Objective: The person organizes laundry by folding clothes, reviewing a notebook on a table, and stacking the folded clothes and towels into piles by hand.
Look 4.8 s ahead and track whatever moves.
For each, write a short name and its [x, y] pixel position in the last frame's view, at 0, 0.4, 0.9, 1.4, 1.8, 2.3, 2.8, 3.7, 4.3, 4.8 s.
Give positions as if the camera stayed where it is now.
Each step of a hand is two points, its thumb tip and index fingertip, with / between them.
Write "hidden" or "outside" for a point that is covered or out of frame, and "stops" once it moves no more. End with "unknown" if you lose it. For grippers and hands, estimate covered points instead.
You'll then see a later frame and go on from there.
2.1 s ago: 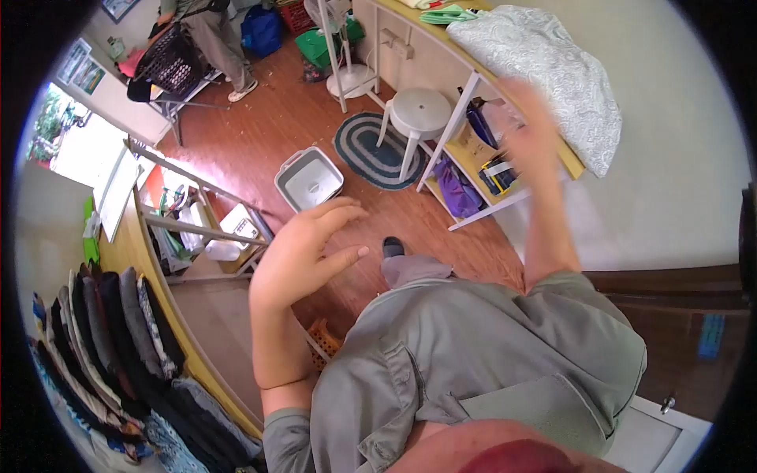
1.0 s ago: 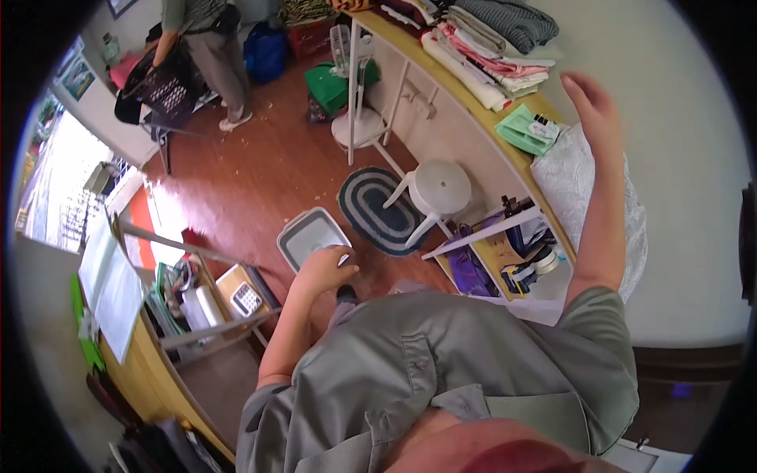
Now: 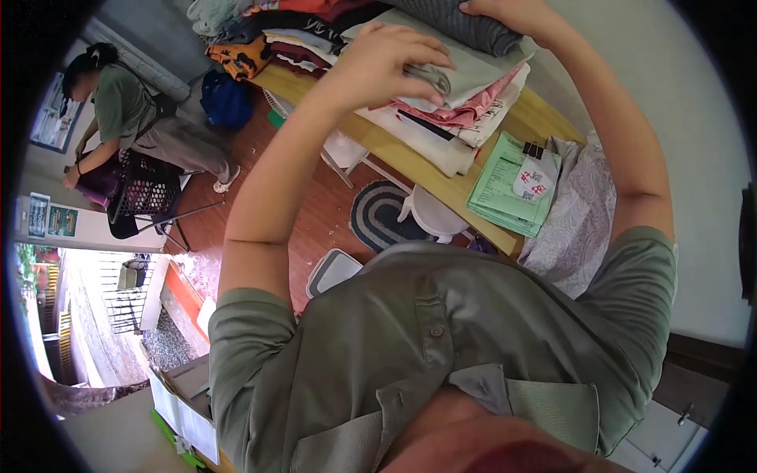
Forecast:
stack of folded pink, white and khaki clothes: [444, 73] [439, 69] [449, 83] [442, 92] [453, 95] [449, 99] [436, 103] [432, 67] [419, 67] [419, 67]
left hand: [426, 83]/[444, 52] outside/[440, 2] [455, 120]/[469, 81] [444, 38]/[454, 32] [442, 78]/[443, 50] [431, 124]/[447, 97] [425, 74]/[433, 63] [425, 131]/[440, 111] [390, 157]/[373, 123] [168, 32]/[160, 27]
right hand: [465, 7]/outside [504, 34]/outside [462, 49]/[451, 32] [494, 124]/[475, 96] [492, 79]/[487, 68] [500, 61]/[498, 60] [486, 117]/[483, 102] [497, 109]/[473, 88] [510, 138]/[487, 117] [321, 119]/[348, 81]

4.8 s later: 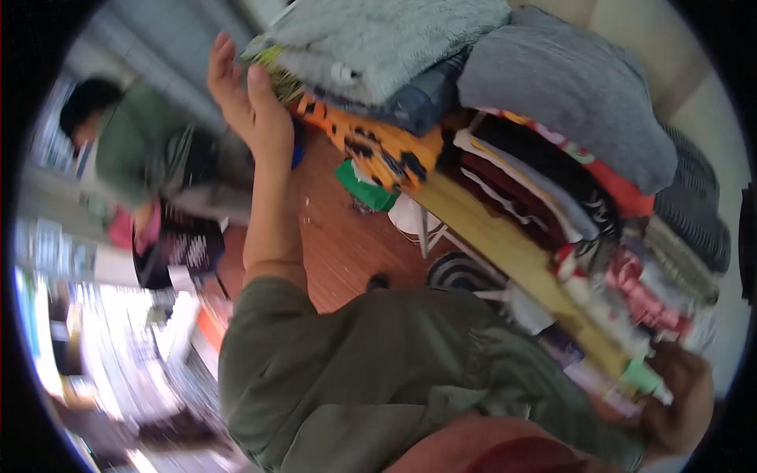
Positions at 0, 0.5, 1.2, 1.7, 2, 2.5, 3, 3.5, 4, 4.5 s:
stack of folded maroon, black and red clothes: [550, 154] [557, 161] [555, 141] [541, 182] [549, 151] [542, 187] [538, 163] [546, 160] [546, 146] [550, 158]
left hand: [253, 62]/[228, 43] outside [589, 11]/[589, 13] [505, 97]/[528, 74] [572, 65]/[583, 58] [500, 128]/[522, 114] [529, 115]/[532, 98] [507, 117]/[510, 113] [513, 101]/[523, 98] [485, 149]/[501, 168]
right hand: [633, 406]/[654, 362] [581, 95]/[592, 63] [582, 148]/[603, 121] [594, 81]/[600, 91] [629, 121]/[638, 128] [582, 133]/[599, 129] [535, 176]/[547, 181] [550, 174]/[562, 173] [520, 191]/[527, 193] [534, 184]/[548, 172]

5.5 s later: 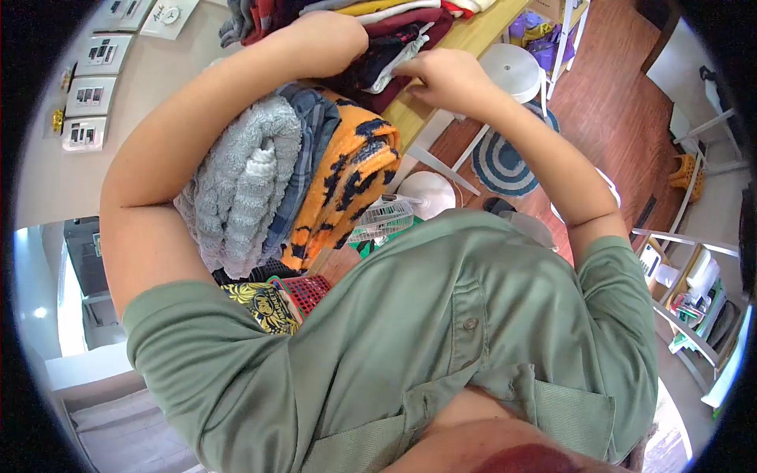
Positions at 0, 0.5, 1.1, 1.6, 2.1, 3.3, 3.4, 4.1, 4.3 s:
stack of folded maroon, black and red clothes: [373, 38] [371, 16] [360, 28] [356, 48] [372, 52] hidden hidden [357, 19] [357, 19]
fluffy gray towel: [240, 183] [240, 183] [240, 183] [240, 183] [240, 183] [224, 182] [214, 181] [204, 182] [201, 181]
folded blue plaid and denim garments: [307, 160] [307, 160] [307, 160] [307, 160] [307, 160] [291, 166] [281, 162] [272, 160] [260, 162]
left hand: [345, 55]/[341, 53] [356, 59]/[346, 53] [334, 27]/[331, 25] [334, 38]/[329, 34] [304, 94]/[304, 57] [230, 117]/[236, 99] [212, 119]/[223, 101] [181, 133]/[198, 99] [178, 125]/[191, 95]
right hand: [413, 87]/[396, 73] [428, 106]/[415, 91] [393, 55]/[384, 47] [380, 67]/[372, 40] [385, 72]/[382, 43] [329, 89]/[328, 76] [339, 91]/[338, 78] [336, 101]/[333, 100] [298, 114]/[308, 116]

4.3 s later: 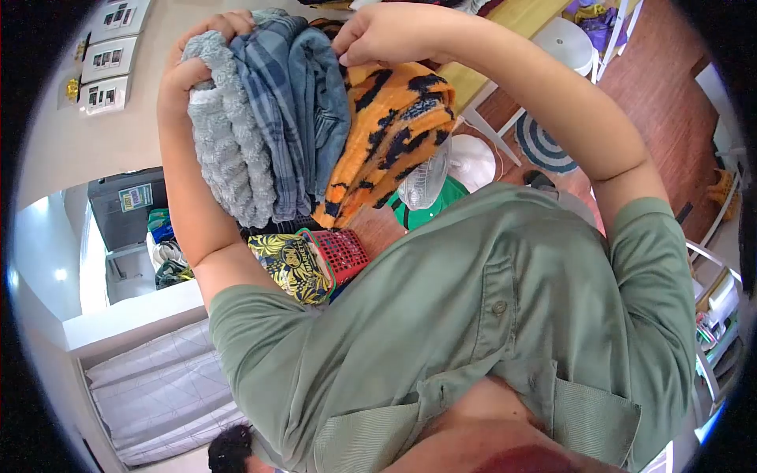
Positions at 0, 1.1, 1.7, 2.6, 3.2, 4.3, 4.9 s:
fluffy gray towel: [227, 132] [244, 129] [260, 124] [253, 149] stops
folded blue plaid and denim garments: [296, 112] [314, 105] [340, 102] [340, 102] [340, 102] [340, 102] hidden
left hand: [201, 75]/[216, 44] [237, 57]/[254, 34] [239, 80]/[259, 50] outside unknown
right hand: [341, 61]/[352, 64] [427, 74]/[429, 67] [512, 152]/[505, 152] [594, 181]/[585, 178] unknown

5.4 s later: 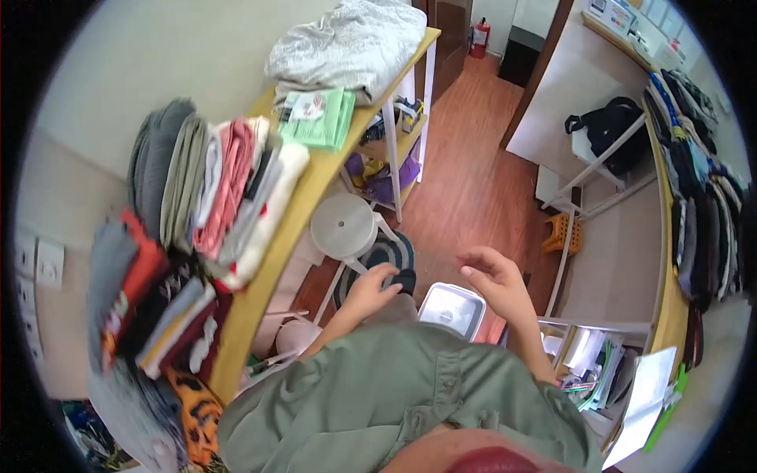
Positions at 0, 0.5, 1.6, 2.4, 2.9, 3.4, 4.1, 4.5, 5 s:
blue spiral notebook: hidden hidden [389, 120] [357, 64] [370, 54] stops
clipped bundle of green slips: [317, 117] [317, 117] [317, 117] [317, 117] [317, 117] [317, 117] [317, 117] [309, 116] [334, 77]
left hand: [398, 286]/[396, 269] [403, 192]/[397, 191] [373, 117]/[367, 122] [334, 42]/[306, 38] [383, 46]/[348, 42] [382, 44]/[349, 38] [412, 83]/[392, 64] [331, 115]/[310, 99] [389, 62]/[364, 50]
right hand: [461, 268]/[458, 256] [462, 152]/[460, 148] [497, 83]/[491, 83] [477, 81]/[468, 80] [459, 47]/[443, 43] [375, 49]/[355, 37] [377, 48]/[356, 35] unknown

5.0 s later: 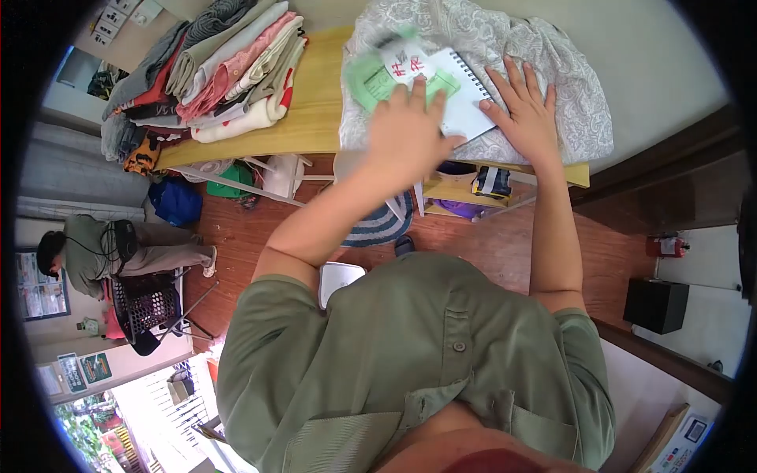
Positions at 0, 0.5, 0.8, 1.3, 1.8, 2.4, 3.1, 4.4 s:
clipped bundle of green slips: [397, 80] [390, 67] [322, 72] stops
fluffy gray towel: [115, 136] [115, 136] [115, 136] [115, 136] [115, 136] [103, 168] [109, 142] [103, 151]
folded blue plaid and denim garments: hidden hidden hidden hidden [131, 141] [131, 141] [130, 130] [114, 150]
left hand: [445, 131]/[440, 89] [430, 118]/[411, 75] [370, 118]/[345, 85] [340, 291]/[330, 291] [375, 330]/[378, 332] [315, 296]/[316, 298] [122, 146]/[112, 144] [123, 157]/[120, 156]

